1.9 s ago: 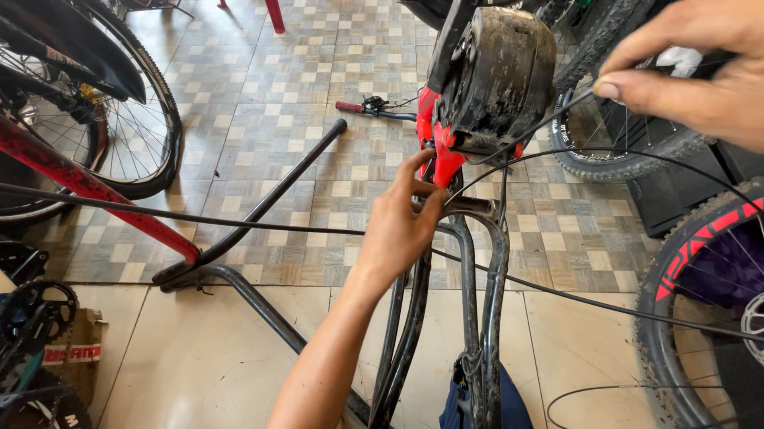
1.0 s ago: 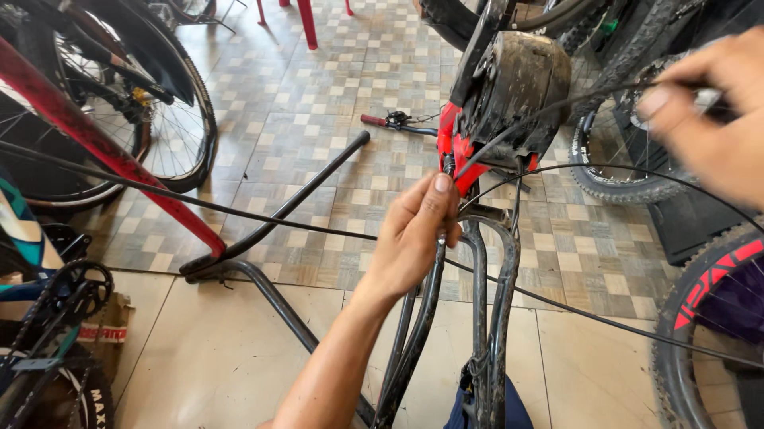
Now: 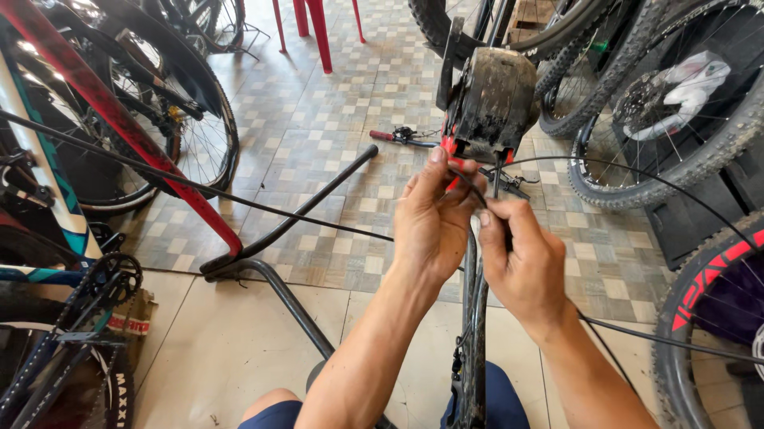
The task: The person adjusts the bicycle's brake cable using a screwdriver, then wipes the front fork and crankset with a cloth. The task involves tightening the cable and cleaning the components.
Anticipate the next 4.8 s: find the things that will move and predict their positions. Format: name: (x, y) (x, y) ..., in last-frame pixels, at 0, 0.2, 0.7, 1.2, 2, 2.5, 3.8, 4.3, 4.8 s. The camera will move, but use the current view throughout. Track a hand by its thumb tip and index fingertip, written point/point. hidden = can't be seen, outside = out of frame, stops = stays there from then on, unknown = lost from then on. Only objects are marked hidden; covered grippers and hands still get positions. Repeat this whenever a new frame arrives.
black cable housing: (475, 192) (473, 197) (450, 207) (440, 215) (488, 184) (460, 184) (557, 113) (527, 109) (505, 120)
left hand: (435, 158)/(446, 167) (428, 150)/(440, 160) (408, 154)/(408, 170) (401, 151)/(400, 165) (464, 187)/(452, 221) (446, 151)/(427, 182) (455, 130)/(464, 132) (429, 160)/(433, 160) (435, 173)/(439, 175)
right hand: (485, 215)/(490, 208) (479, 214)/(483, 213) (462, 220)/(462, 216) (455, 236)/(455, 235) (515, 188)/(507, 175) (465, 196)/(470, 194) (601, 74)/(607, 68) (550, 85)/(554, 65) (520, 108)/(522, 94)

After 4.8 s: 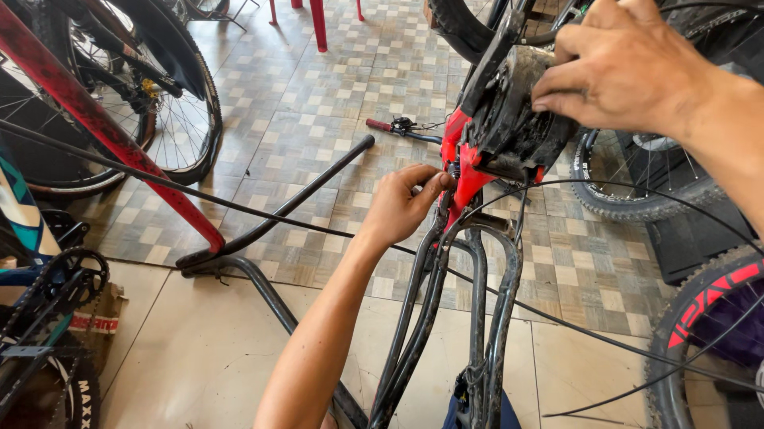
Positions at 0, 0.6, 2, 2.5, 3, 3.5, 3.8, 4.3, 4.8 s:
black cable housing: (525, 123) (581, 99) (527, 167) (561, 214) (583, 315) (544, 221) (560, 300) (558, 234) (546, 273)
red and black electric bicycle: (487, 164) (478, 162) (487, 160) (484, 152) (490, 154) (489, 158) (491, 155) (488, 157) (489, 147)
left hand: (445, 176)/(447, 178) (457, 181)/(455, 184) (477, 226)/(459, 207) (475, 223)/(457, 205) stops
right hand: (545, 110)/(547, 95) (510, 150)/(515, 151) (570, 187)/(558, 168) (487, 184)/(485, 169) (515, 196)/(515, 187) (540, 232)/(551, 193) (524, 204)/(525, 195) (547, 242)/(559, 207) (496, 167)/(496, 157)

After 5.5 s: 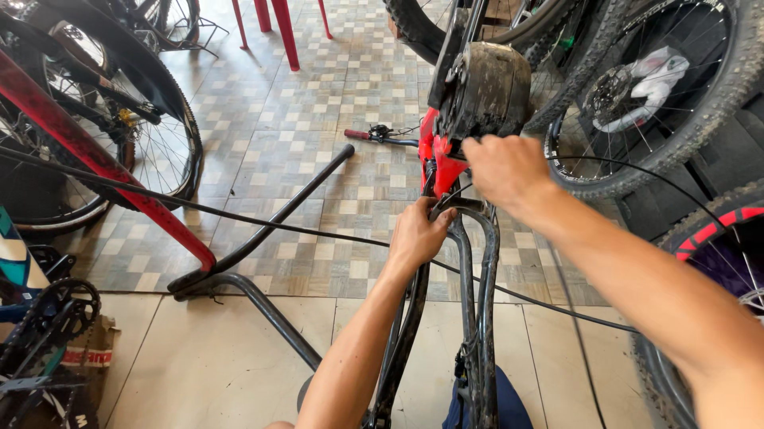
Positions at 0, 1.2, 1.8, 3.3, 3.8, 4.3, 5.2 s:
black cable housing: (554, 255) (546, 182) (604, 166) (584, 136) (527, 151) (561, 156) (524, 155)
right hand: (478, 160)/(477, 157) (570, 205)/(566, 175) (490, 151)/(494, 151) (492, 160)/(497, 164) (573, 169)/(550, 149) (481, 163)/(476, 151) (545, 169)/(544, 152)

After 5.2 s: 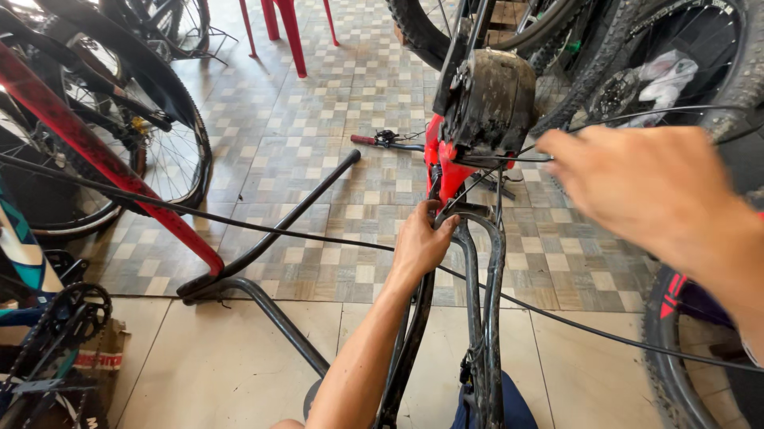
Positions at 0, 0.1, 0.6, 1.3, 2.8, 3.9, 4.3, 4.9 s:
black cable housing: (525, 160) (518, 158) (486, 159) (459, 136) hidden (429, 93) (448, 95) (453, 106)
left hand: (457, 218)/(435, 204) (457, 219)/(436, 205) (456, 221)/(435, 208) (445, 228)/(417, 204) (415, 191)/(412, 188) (461, 183)/(467, 198) (461, 207)/(473, 212) (466, 234)/(470, 233)
right hand: (546, 174)/(546, 157) (547, 169)/(551, 162) (511, 170)/(520, 154) (477, 157)/(484, 145) (552, 35)/(554, 54) (437, 113)/(441, 119) (441, 109)/(443, 115) (448, 118)/(449, 126)

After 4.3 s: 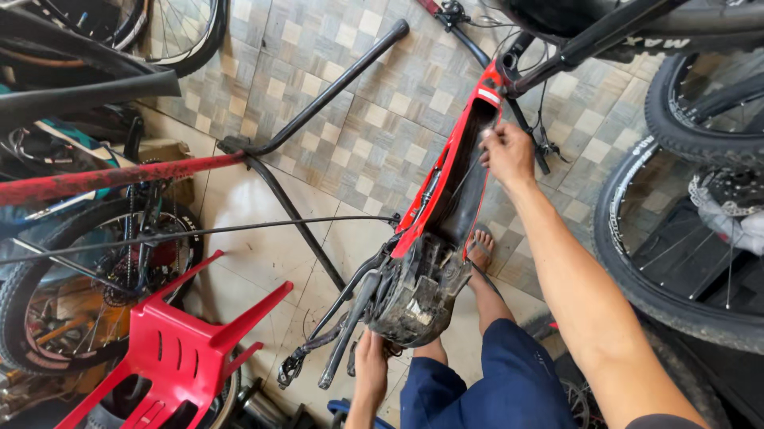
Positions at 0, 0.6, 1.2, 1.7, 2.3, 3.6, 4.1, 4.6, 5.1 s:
black cable housing: (498, 125) (491, 148) (489, 157) (516, 117) (499, 153) (520, 193) (520, 193) (520, 193) hidden
red and black electric bicycle: (427, 268) (427, 268) (427, 268) (427, 268) (418, 280) (422, 304) (422, 302) (427, 283) (432, 296)
left hand: (382, 329)/(392, 326) (379, 338)/(387, 329) (387, 346)/(386, 329) (382, 328)/(372, 311) (376, 332)/(371, 316) (375, 344)/(365, 335) (382, 353)/(372, 331) (388, 327)/(383, 308) (388, 336)/(394, 327)
right hand: (485, 129)/(485, 135) (473, 164)/(473, 166) (468, 186)/(467, 188) (502, 123)/(500, 128) (474, 182)/(473, 181) (476, 362)/(475, 351) outside outside (353, 382)/(374, 365)

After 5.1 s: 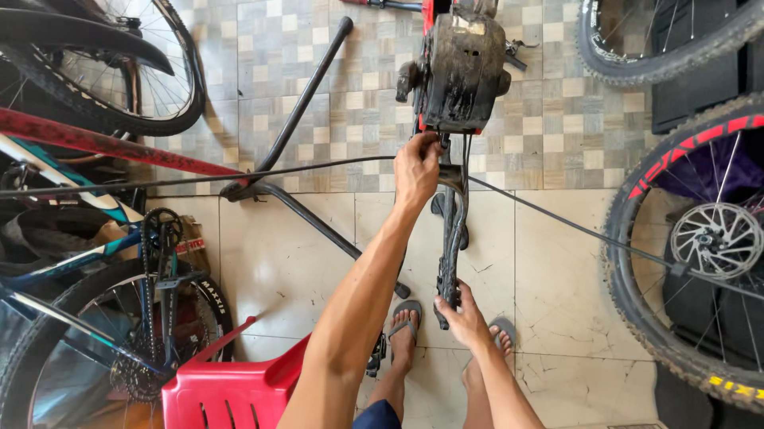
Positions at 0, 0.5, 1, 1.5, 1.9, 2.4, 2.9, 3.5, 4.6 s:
red and black electric bicycle: (456, 101) (456, 112) (455, 113) (449, 119) (451, 121) (452, 116) (460, 118) (478, 93) (478, 93)
long black hose with brass nozzle: (364, 158) (364, 158) (364, 158) (364, 158) (364, 158) (364, 158) (364, 158) (364, 158) (651, 249)
left hand: (434, 145)/(436, 139) (389, 216)/(387, 209) (393, 306)/(380, 292) (385, 289)/(381, 305) (386, 283)/(379, 300) (386, 282)/(376, 305) (395, 289)/(382, 300) (514, 314)/(505, 294) outside
right hand: (438, 300)/(453, 282) (440, 296)/(454, 282) (442, 299)/(457, 283) (457, 287)/(459, 287) (457, 277)/(459, 281) (458, 277)/(459, 285) (453, 287)/(458, 288) (543, 315)/(549, 294) outside

